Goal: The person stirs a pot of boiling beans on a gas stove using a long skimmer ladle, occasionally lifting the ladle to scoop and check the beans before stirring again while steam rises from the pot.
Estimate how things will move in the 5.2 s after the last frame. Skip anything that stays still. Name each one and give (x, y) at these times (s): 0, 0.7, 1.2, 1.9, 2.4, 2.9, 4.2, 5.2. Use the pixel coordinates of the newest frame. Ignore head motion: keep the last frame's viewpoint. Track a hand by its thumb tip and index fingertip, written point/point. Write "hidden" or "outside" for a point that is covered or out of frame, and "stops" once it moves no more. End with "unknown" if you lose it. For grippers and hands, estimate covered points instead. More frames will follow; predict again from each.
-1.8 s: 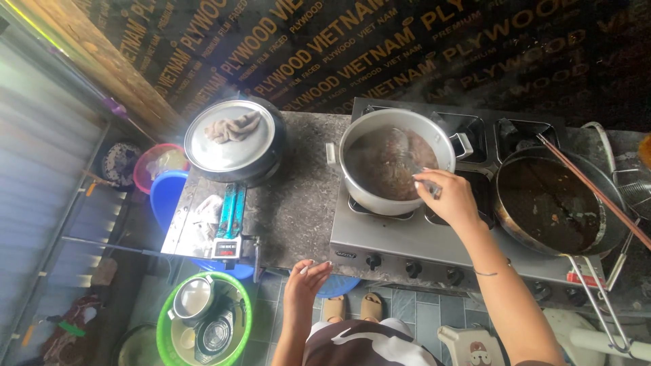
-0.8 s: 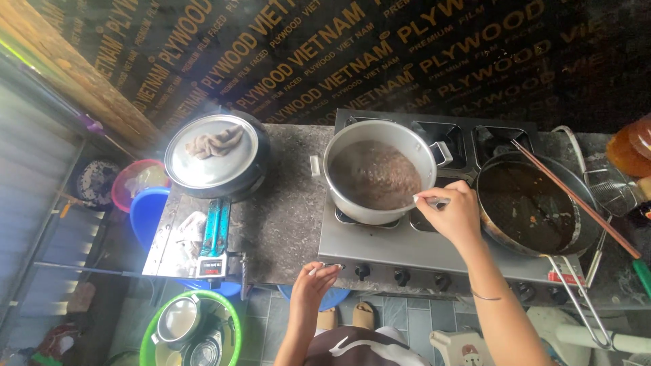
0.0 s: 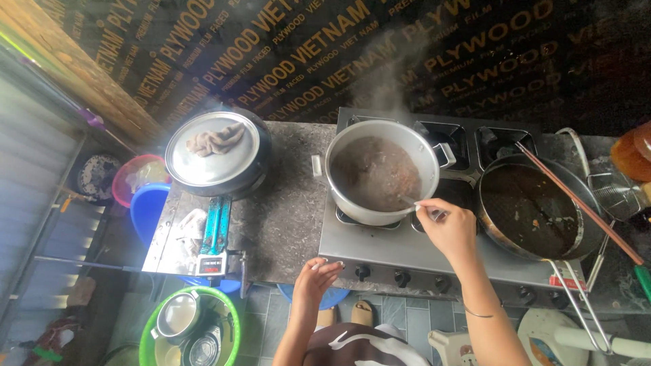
long metal skimmer ladle with grey handle: (413, 203) (406, 206) (404, 209) (408, 207) (409, 206) (406, 202) (429, 183) (422, 198)
left hand: (316, 267)/(323, 260) (311, 267)/(320, 262) (352, 261)/(333, 252) outside outside outside (306, 281)/(307, 280) (327, 286)/(329, 282)
right hand: (420, 206)/(420, 203) (409, 215)/(411, 207) (417, 237)/(419, 230) (422, 247)/(424, 241) (422, 247)/(424, 240) (418, 240)/(419, 233) (432, 219)/(433, 213) (435, 244)/(441, 236)

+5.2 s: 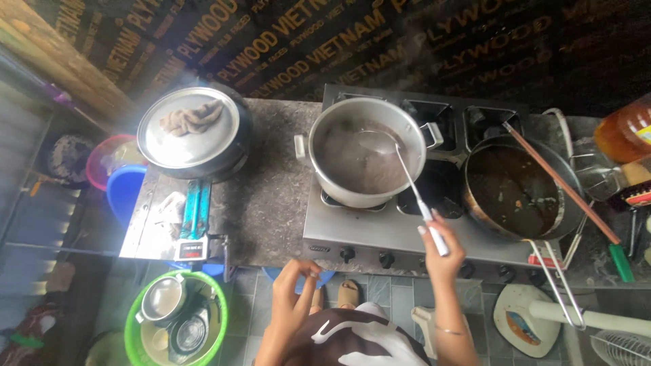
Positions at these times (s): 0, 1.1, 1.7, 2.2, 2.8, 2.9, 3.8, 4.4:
long metal skimmer ladle with grey handle: (411, 183) (404, 188) (421, 176) (422, 176) (408, 188) (409, 184) (407, 191) (378, 193)
left hand: (313, 275)/(314, 271) (320, 273)/(321, 270) (310, 268)/(313, 266) (309, 266)/(313, 264) stops
right hand: (422, 230)/(429, 221) (424, 245)/(433, 232) (425, 221)/(431, 215) (442, 208)/(447, 201) (459, 192)/(456, 188) (459, 196)/(458, 193) (423, 184)/(423, 188) (390, 199)/(392, 198)

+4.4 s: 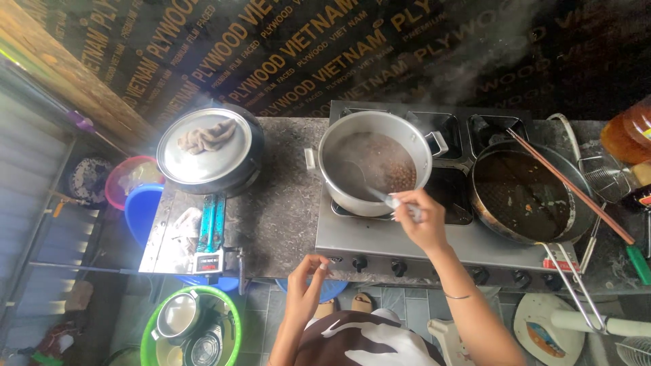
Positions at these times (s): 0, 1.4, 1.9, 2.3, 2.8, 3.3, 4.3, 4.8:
long metal skimmer ladle with grey handle: (384, 197) (399, 187) (415, 193) (401, 190) (402, 196) (409, 174) (419, 183) (406, 178)
left hand: (323, 266)/(326, 264) (342, 268)/(344, 265) (332, 268)/(335, 264) (336, 268)/(338, 264) (329, 269)/(332, 265) (329, 268)/(331, 266) (338, 265)/(341, 264) (339, 259)/(342, 258)
right hand: (396, 203)/(398, 201) (391, 184)/(393, 184) (416, 187)/(420, 188) (393, 185)/(396, 182) (404, 190)/(410, 190) (414, 173)/(419, 172) (419, 178)/(422, 180) (398, 174)/(400, 172)

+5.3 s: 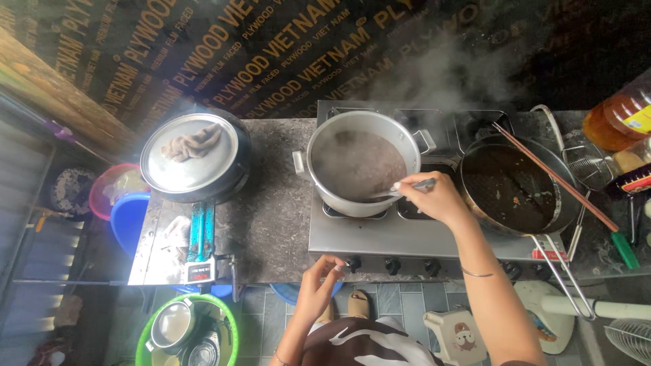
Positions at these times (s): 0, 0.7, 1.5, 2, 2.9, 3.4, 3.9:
long metal skimmer ladle with grey handle: (399, 190) (403, 191) (394, 180) (419, 182) (393, 167) (425, 186) (389, 189)
left hand: (338, 268)/(341, 266) (331, 269)/(334, 267) (326, 271)/(330, 267) (330, 270)/(333, 267) (323, 274)/(326, 270) (327, 272)/(330, 269) (319, 273)/(323, 269)
right hand: (400, 187)/(399, 186) (401, 192)/(401, 190) (383, 178)/(386, 176) (416, 170)/(425, 176) (393, 165)/(396, 163) (430, 183)/(430, 179) (389, 188)/(389, 185)

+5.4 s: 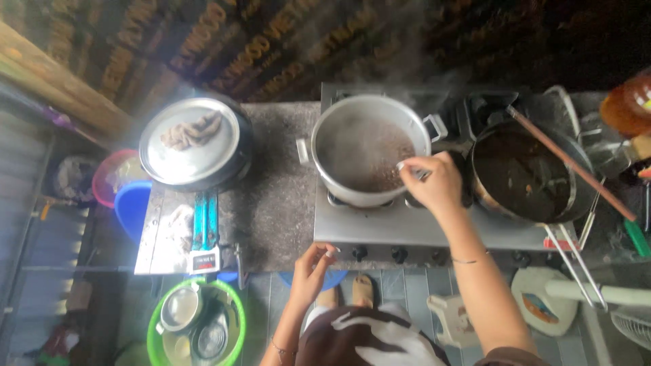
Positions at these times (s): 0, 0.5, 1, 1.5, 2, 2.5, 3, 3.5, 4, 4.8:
long metal skimmer ladle with grey handle: (413, 173) (411, 170) (407, 172) (387, 166) (407, 182) (407, 177) (377, 197) (394, 176) (387, 173) (397, 189)
left hand: (328, 255)/(332, 251) (324, 262)/(326, 259) (325, 259)/(328, 256) (327, 261)/(330, 257) (319, 253)/(322, 250) (319, 253)/(322, 250) (312, 253)/(316, 249) (322, 245)/(325, 239) (348, 233)/(352, 229) (313, 243)/(319, 242)
right hand: (402, 168)/(406, 165) (413, 171)/(415, 170) (407, 173)/(409, 172) (378, 167)/(379, 165) (401, 179)/(405, 179) (401, 172)/(401, 170) (364, 190)/(368, 191) (384, 170)/(386, 169) (383, 172)/(385, 172) (385, 181)/(400, 186)

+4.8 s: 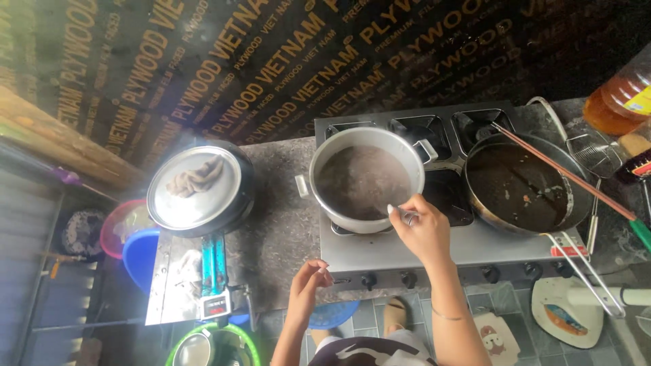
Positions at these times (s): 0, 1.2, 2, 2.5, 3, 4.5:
long metal skimmer ladle with grey handle: (401, 215) (412, 193) (407, 196) (412, 204) (423, 199) (399, 204)
left hand: (321, 270)/(327, 268) (336, 276)/(340, 273) (331, 282)/(336, 280) (337, 286)/(342, 283) stops
right hand: (389, 207)/(404, 211) (414, 206)/(417, 192) (443, 223)/(443, 219) (430, 247)/(435, 236) (434, 227)/(440, 220) (433, 249)/(438, 245)

